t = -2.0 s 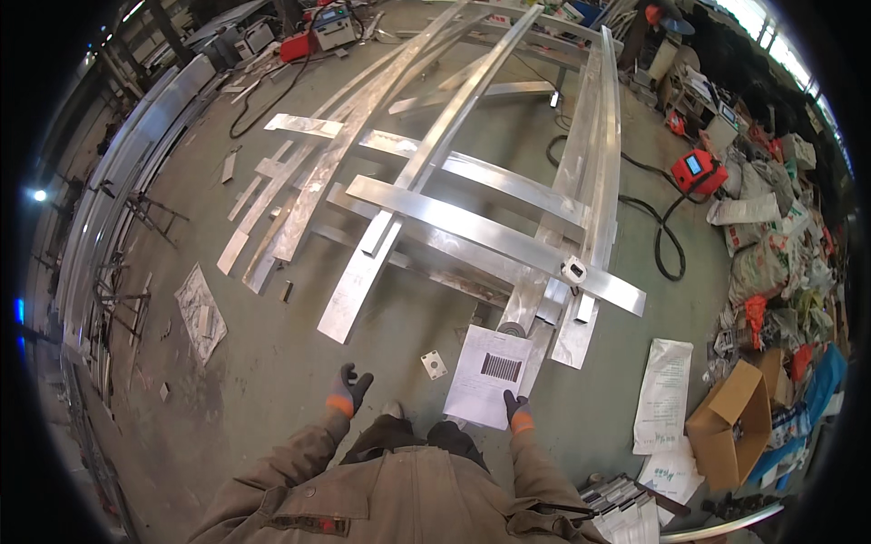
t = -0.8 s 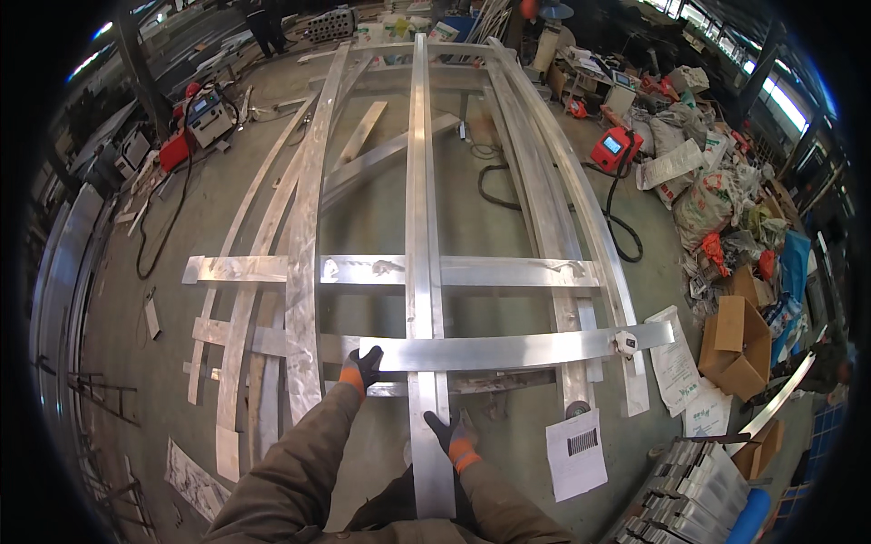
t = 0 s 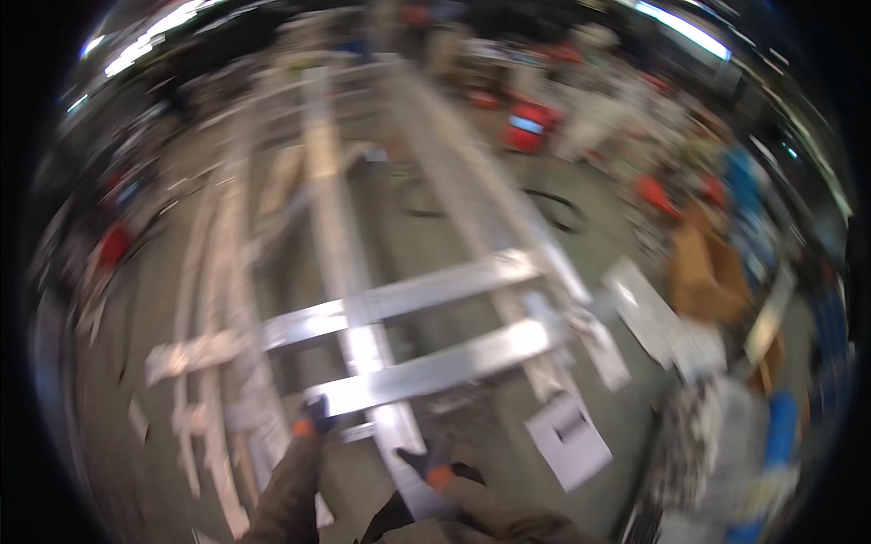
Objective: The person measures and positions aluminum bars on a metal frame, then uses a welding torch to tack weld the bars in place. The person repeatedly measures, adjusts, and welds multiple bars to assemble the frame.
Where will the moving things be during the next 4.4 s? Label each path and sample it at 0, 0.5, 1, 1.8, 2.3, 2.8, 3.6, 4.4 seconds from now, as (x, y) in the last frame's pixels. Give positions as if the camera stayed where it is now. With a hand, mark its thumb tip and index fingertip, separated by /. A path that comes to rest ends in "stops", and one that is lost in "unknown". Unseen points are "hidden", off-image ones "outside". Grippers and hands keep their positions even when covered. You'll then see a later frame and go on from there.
white tape measure: (578, 321) (578, 321) (578, 321) (578, 321) (578, 321) (580, 318) (523, 515) (584, 492)
short shiny aluminum bar: (470, 360) (476, 351) (484, 356) (473, 363) (474, 360) (481, 343) stops
long wide aluminum bar: (336, 245) (351, 255) (344, 252) (353, 277) (369, 280) stops
left hand: (323, 399)/(321, 392) (321, 409)/(314, 388) (332, 398)/(324, 396) (334, 407)/(328, 398) (309, 405)/(311, 405) (374, 482)/(365, 480) (517, 525)/(518, 507) (585, 503)/(589, 495)
right hand: (396, 452)/(419, 445) (385, 448)/(408, 438) (395, 451)/(412, 443) (404, 451)/(423, 439) (432, 438)/(450, 429) (567, 320)/(595, 306) (516, 535)/(506, 496) (582, 509)/(571, 488)

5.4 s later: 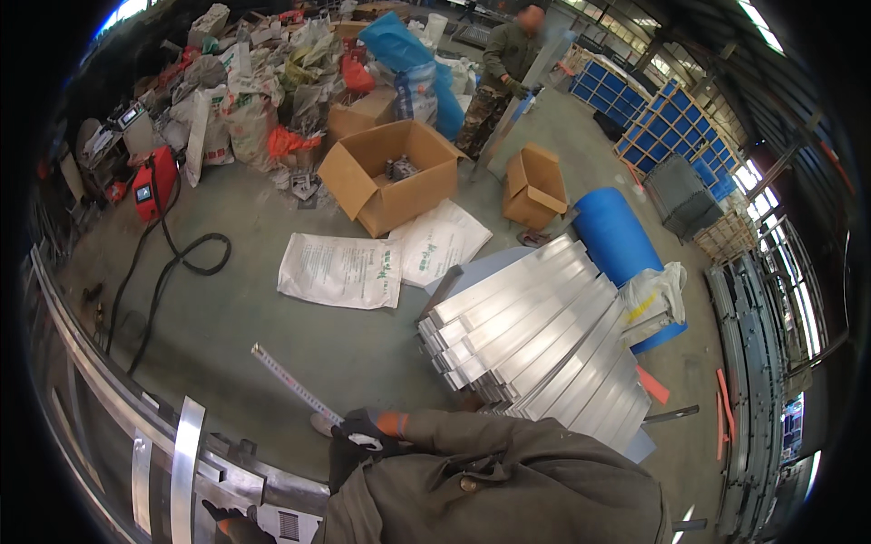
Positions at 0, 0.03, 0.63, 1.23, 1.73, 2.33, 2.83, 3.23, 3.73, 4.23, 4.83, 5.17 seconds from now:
white tape measure: (362, 439) (358, 437) (257, 386) (219, 394) (226, 407) (225, 400) (230, 406) (240, 410) stops
short shiny aluminum bar: (182, 483) (182, 483) (182, 483) (184, 524) (186, 524) (190, 526) (191, 529) (196, 534) (196, 535) (197, 537) (207, 539) (208, 539)
left hand: (210, 493)/(208, 487) (208, 490)/(206, 485) (209, 494)/(218, 494) (205, 479)/(215, 478) (205, 490)/(216, 490) (227, 458)/(229, 477) (236, 463)/(234, 477) (244, 472)/(242, 486) (248, 472)/(243, 486) (220, 490)/(228, 496) (224, 498)/(234, 495) (230, 499)/(239, 497)
right hand: (363, 452)/(345, 435) (360, 449)/(340, 432) (251, 385)/(240, 383) (209, 396)/(210, 397) (230, 407)/(217, 413) (224, 399)/(216, 407) (231, 406)/(221, 415) (234, 416)/(234, 418) (228, 418)/(235, 417) (229, 414)/(232, 416) (229, 412)/(233, 413) (243, 413)/(236, 417)

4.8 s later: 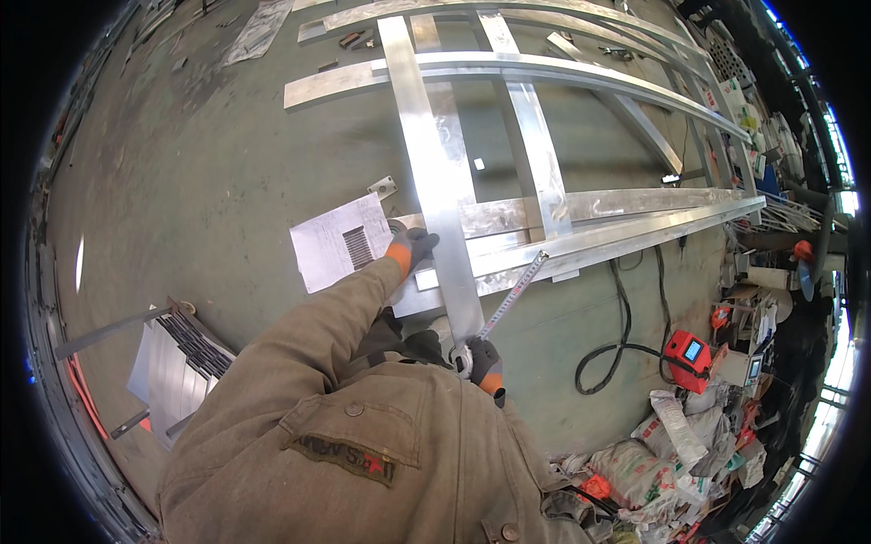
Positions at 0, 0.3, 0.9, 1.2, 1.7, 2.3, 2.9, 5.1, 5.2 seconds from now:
white tape measure: (461, 359) (455, 362) (472, 414) (478, 402) (464, 384) (470, 387) (469, 385) (520, 277) (495, 291)
short shiny aluminum bar: (431, 177) (431, 177) (427, 193) (429, 195) (437, 195) (433, 200) (433, 199) (435, 159) (433, 174)
left hand: (437, 237)/(431, 240) (431, 238)/(427, 239) (430, 235)/(427, 238) (430, 233)/(424, 229) (436, 231)/(429, 230) (436, 232)/(430, 231) (435, 234)/(427, 232) (460, 280)/(433, 257) (476, 288)/(455, 264)
right hand: (470, 347)/(468, 344) (454, 359)/(461, 347) (477, 400)/(479, 403) (471, 391)/(472, 395) (460, 371)/(461, 374) (465, 371)/(462, 380) (465, 370)/(463, 377) (505, 280)/(507, 267) (489, 290)/(488, 277)

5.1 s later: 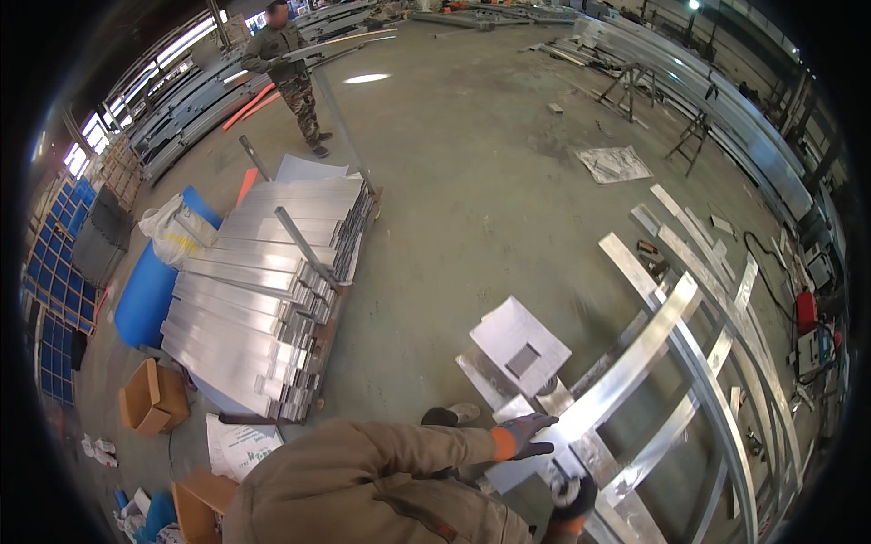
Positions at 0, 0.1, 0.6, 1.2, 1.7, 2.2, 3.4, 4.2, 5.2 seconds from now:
white tape measure: (566, 491) (553, 478) (508, 484) (466, 474) (459, 476) (465, 476) (443, 391) (453, 398) hidden
short shiny aluminum bar: (619, 379) (610, 385) (627, 361) stops
long wide aluminum bar: hidden hidden (713, 404) (713, 404) (697, 397) (685, 380) (708, 395) stops
long wide aluminum bar: (607, 543) (607, 543) (607, 543) (607, 543) (607, 543) (607, 543) outside hidden outside
long narrow aluminum tube: (619, 535) (619, 535) (619, 535) (619, 535) (619, 535) hidden outside hidden hidden
left hand: (549, 448)/(554, 420) (556, 462)/(557, 438) (525, 472)/(536, 460) (478, 455)/(475, 458) (475, 466)/(475, 466) (476, 465)/(473, 465) (490, 379)/(484, 381) (463, 391)/(457, 394) (472, 381)/(456, 378)
right hand: (558, 481)/(569, 477) (553, 473)/(561, 467) (524, 476)/(524, 466) (701, 469)/(691, 466) (733, 444)/(716, 449) (734, 436)/(723, 436) outside unknown

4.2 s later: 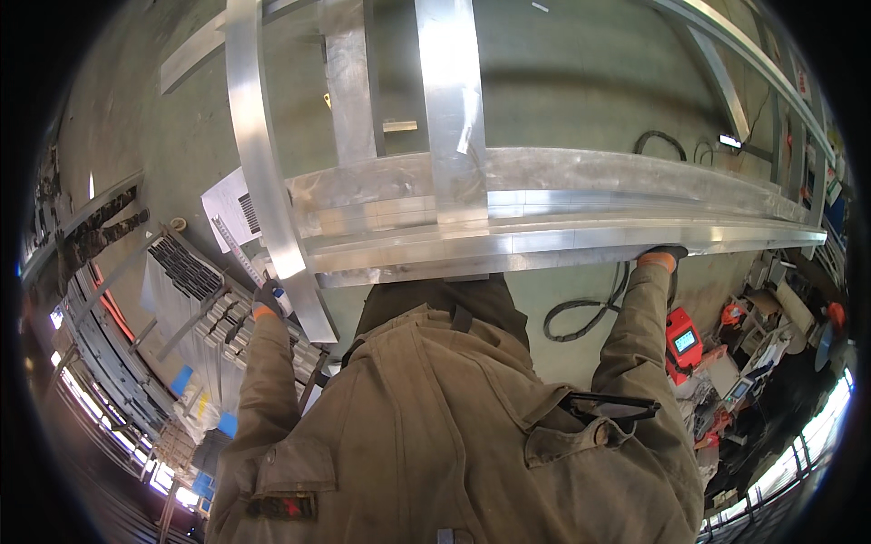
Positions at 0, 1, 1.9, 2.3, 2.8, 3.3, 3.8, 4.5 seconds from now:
white tape measure: (275, 290) hidden (289, 287) (314, 313) (327, 326) (354, 354) (353, 342) (354, 332)
short shiny aluminum bar: (259, 163) (259, 163) (259, 163) (259, 163) (278, 178) (299, 162) (296, 182) (296, 185)
long wide aluminum bar: hidden (597, 230) (533, 242) (442, 250) stops
long narrow aluminum tube: hidden hidden (555, 209) (419, 252) stops
left hand: (270, 279)/(275, 281) (272, 257)/(276, 258) (273, 271)/(277, 271) (301, 301)/(310, 299) (317, 307)/(328, 305) (351, 342)/(359, 335) (346, 329)/(354, 318) (343, 318)/(354, 318)

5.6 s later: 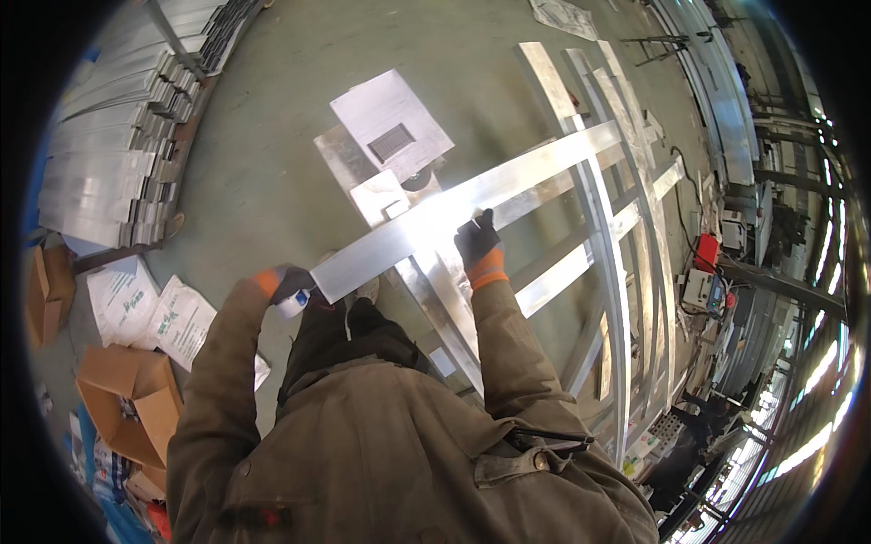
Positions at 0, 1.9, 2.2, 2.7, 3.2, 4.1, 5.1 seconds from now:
white tape measure: (294, 301) (258, 334) (266, 327) (266, 321) (272, 308) (267, 313) (268, 322)
left hand: (315, 283)/(311, 291) (267, 320)/(268, 320) (276, 313)/(275, 313) (279, 304)/(278, 305) (279, 299)/(282, 296) (278, 302)/(281, 297) (280, 309)/(282, 306)
right hand: (482, 212)/(474, 217) (477, 215)/(466, 212) (472, 208)/(459, 199) (478, 192)/(476, 204) (475, 199)/(474, 213) (480, 196)/(480, 214) (479, 196)/(474, 209)

